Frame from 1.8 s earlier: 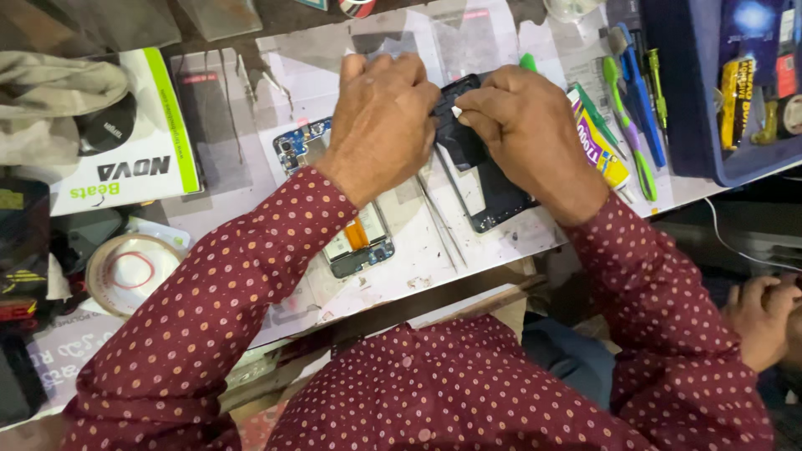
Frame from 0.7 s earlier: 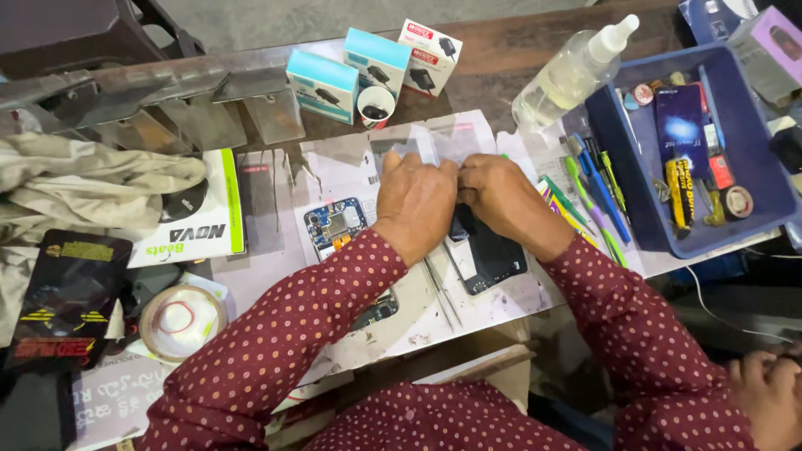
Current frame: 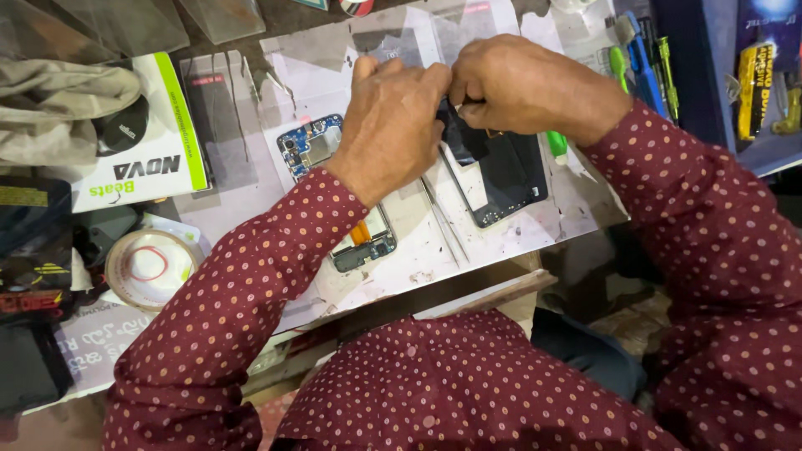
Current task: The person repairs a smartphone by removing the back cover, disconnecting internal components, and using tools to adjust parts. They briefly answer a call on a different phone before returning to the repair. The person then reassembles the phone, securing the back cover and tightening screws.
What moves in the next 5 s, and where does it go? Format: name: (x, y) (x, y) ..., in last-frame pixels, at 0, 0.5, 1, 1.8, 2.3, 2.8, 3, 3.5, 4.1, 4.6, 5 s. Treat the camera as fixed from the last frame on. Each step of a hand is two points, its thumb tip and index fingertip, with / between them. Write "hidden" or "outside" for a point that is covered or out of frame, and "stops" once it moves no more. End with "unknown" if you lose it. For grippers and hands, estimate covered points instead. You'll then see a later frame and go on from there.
small red and white paper cup: (357, 5) (357, 5) (357, 5) (357, 5) (357, 5) (357, 5) (357, 5) (357, 5) (401, 78) (405, 105) (405, 105)
small black camera lens cover: outside outside outside outside outside outside outside outside (390, 84) (394, 119) hidden
SIM card tray: hidden hidden (367, 104) (344, 87) (329, 92) (329, 92) (329, 92) (329, 92) (329, 92) (329, 92) hidden
left hand: (438, 125)/(441, 92) (438, 113)/(461, 102) (371, 117)/(360, 98) (288, 196)/(266, 175) (316, 223)/(298, 196) (357, 216)/(345, 193) (353, 209)/(344, 185) (324, 226)/(311, 197) (312, 217)/(294, 187) (292, 184)/(270, 157) (234, 277)/(200, 264)
right hand: (470, 111)/(472, 102) (452, 110)/(461, 91) (406, 103)/(402, 93) (363, 77)/(365, 71) (504, 122)/(504, 103) (526, 157)/(521, 124) (531, 155)/(528, 126) (397, 40)/(386, 8) (418, 102)/(413, 91) (433, 123)/(419, 110) (453, 163)/(459, 150)

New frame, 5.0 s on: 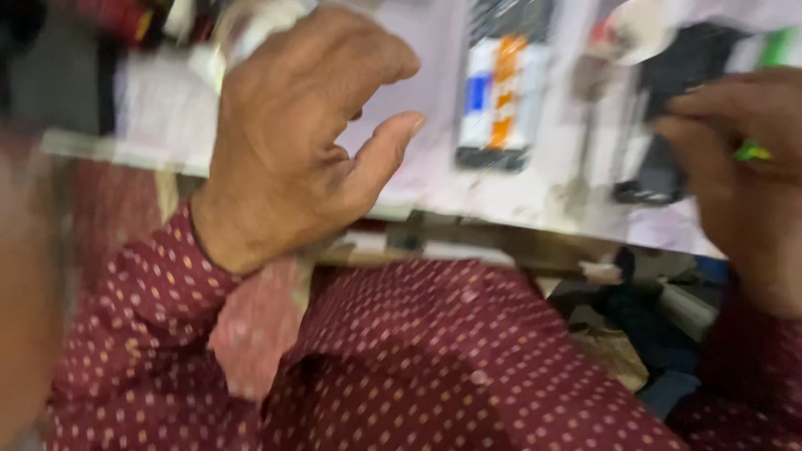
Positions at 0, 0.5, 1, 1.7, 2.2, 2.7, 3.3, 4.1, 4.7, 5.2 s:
smartphone with lit call screen: hidden hidden hidden (306, 183) (306, 178) (305, 258) (354, 290) (432, 328) (558, 348) (619, 324)
wooden drawer: (407, 244) (376, 239) (381, 249) (387, 280) (390, 276) (388, 264) (392, 278) (371, 228) stops
left hand: (403, 126)/(387, 85) (307, 277)/(283, 245) (301, 282)/(291, 269) (320, 322)/(309, 313) (328, 330)/(309, 309) (355, 326)/(331, 302) (375, 309)/(335, 283) (319, 413)/(374, 235) (505, 336)/(562, 299) (578, 373)/(654, 247)
right hand: (649, 143)/(672, 134) (431, 289)/(433, 237) (458, 278)/(445, 245) (384, 234)/(385, 194) (349, 211)/(358, 155) (361, 286)/(355, 236) (409, 298)/(444, 311) (455, 319)/(535, 353) (534, 330)/(613, 383) (549, 349)/(657, 338)

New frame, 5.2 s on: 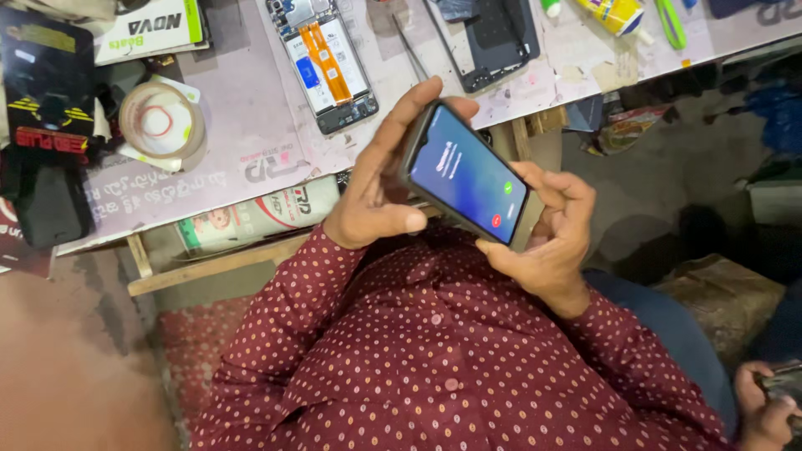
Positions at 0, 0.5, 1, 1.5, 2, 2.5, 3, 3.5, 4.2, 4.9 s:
smartphone with lit call screen: (466, 173) (476, 177) (477, 189) (535, 149) (537, 136) (544, 133) (517, 157) (391, 220) (311, 234) (321, 229)
wooden drawer: (313, 225) (313, 225) (313, 225) (340, 216) (330, 174) (291, 169) (314, 185) (325, 227) (343, 243) (340, 252)
left hand: (419, 219)/(430, 96) (443, 218)/(438, 98) (446, 230)/(443, 112) (386, 228)/(336, 195) (366, 177)/(307, 162) (325, 198)/(309, 187) (300, 197)/(308, 197) (336, 260)/(344, 261) (357, 278)/(356, 271) (357, 281)/(357, 283)
right hand: (479, 240)/(545, 174) (487, 236)/(560, 184) (490, 238)/(564, 200) (550, 196)/(627, 190) (549, 186)/(633, 174) (532, 193)/(615, 156) (525, 211)/(594, 187) (430, 268)/(428, 197) (350, 255)/(336, 208) (359, 250)/(341, 211)

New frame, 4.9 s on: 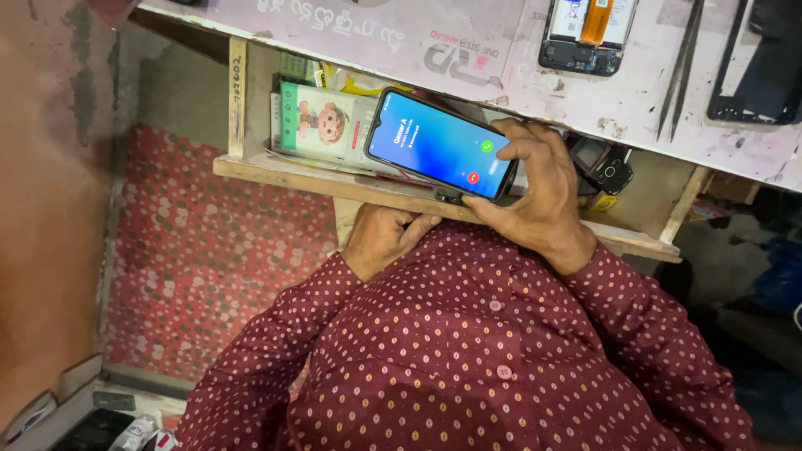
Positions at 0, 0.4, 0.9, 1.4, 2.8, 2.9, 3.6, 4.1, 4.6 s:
smartphone with lit call screen: (441, 144) (442, 143) (445, 146) (447, 150) (585, 178) (503, 169) (411, 87) hidden hidden
wooden drawer: (445, 182) (445, 186) (444, 189) (448, 186) (464, 143) (477, 148) (450, 129) (509, 106) (509, 106)
left hand: (436, 219)/(429, 218) (438, 220)/(432, 217) (439, 222)/(434, 217) (438, 223)/(425, 228) (457, 181)/(452, 167) (453, 190)/(439, 189) (458, 136)/(446, 133) (525, 112)/(489, 105) (604, 28)/(566, 18)
right hand: (471, 194)/(507, 150) (471, 193)/(505, 149) (476, 194)/(512, 152) (480, 197)/(516, 155) (627, 268)/(697, 219) (543, 236)/(586, 189) (559, 117)/(613, 73) (591, 30)/outside outside

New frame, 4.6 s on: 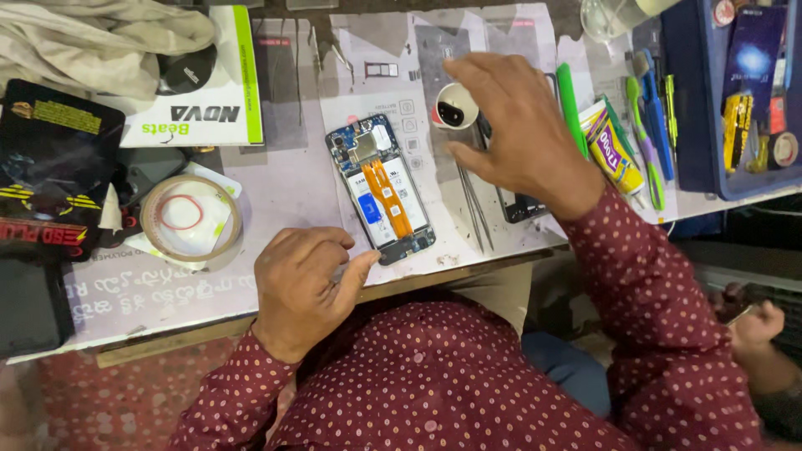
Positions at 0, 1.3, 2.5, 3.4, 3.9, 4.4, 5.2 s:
small red and white paper cup: (456, 108) (432, 109) (449, 106) (451, 99) (446, 92) stops
small black camera lens cover: (450, 114) hidden hidden (475, 78) (465, 112) (453, 151) (440, 180)
left hand: (375, 256)/(347, 264) (424, 128)/(435, 61) (435, 126)/(453, 83) (452, 120)/(454, 69) (441, 117)/(454, 43) (442, 160)/(445, 151) (357, 225)/(351, 203)
right hand: (455, 148)/(454, 70) (432, 105)/(438, 99) (456, 116)/(446, 113) (488, 79)/(485, 81) (496, 123)/(502, 120) (463, 162)/(471, 159) (445, 183)/(441, 175)

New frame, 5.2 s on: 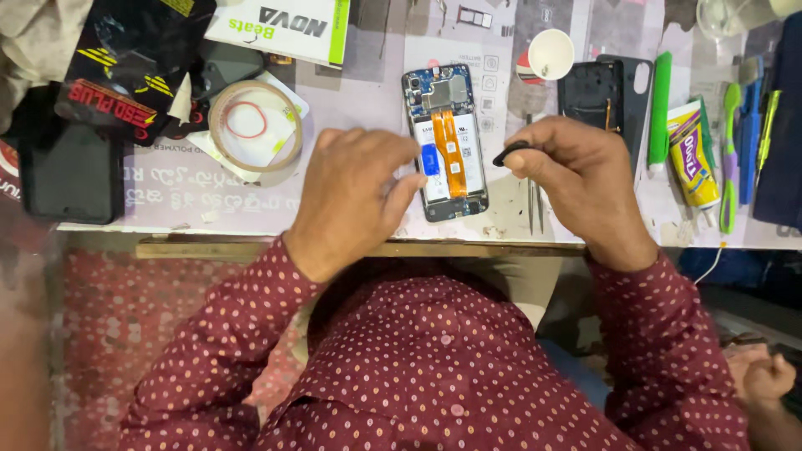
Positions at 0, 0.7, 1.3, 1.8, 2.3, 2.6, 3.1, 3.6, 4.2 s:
opened smartphone with orange flex cable: (445, 142) (445, 142) (445, 142) (445, 142) (445, 142) (447, 142) (395, 150) (379, 140) (417, 168)
small black camera lens cover: (511, 153) (418, 102) (498, 134) (483, 151) (483, 151) (483, 151) (483, 151) (484, 129) (513, 160)
left hand: (418, 182)/(418, 156) (423, 212)/(415, 178) (424, 230)/(420, 177) (437, 248)/(421, 178) (437, 253)/(416, 186) (439, 265)/(418, 188) (401, 160)/(412, 136) (379, 143)/(387, 110) (417, 185)/(433, 158)
right hand: (515, 158)/(512, 149) (429, 99)/(420, 87) (506, 134)/(497, 116) (466, 155)/(471, 117) (459, 124)/(474, 95) (459, 136)/(469, 116) (467, 119)/(468, 104) (483, 149)/(490, 111) (535, 160)/(530, 137)

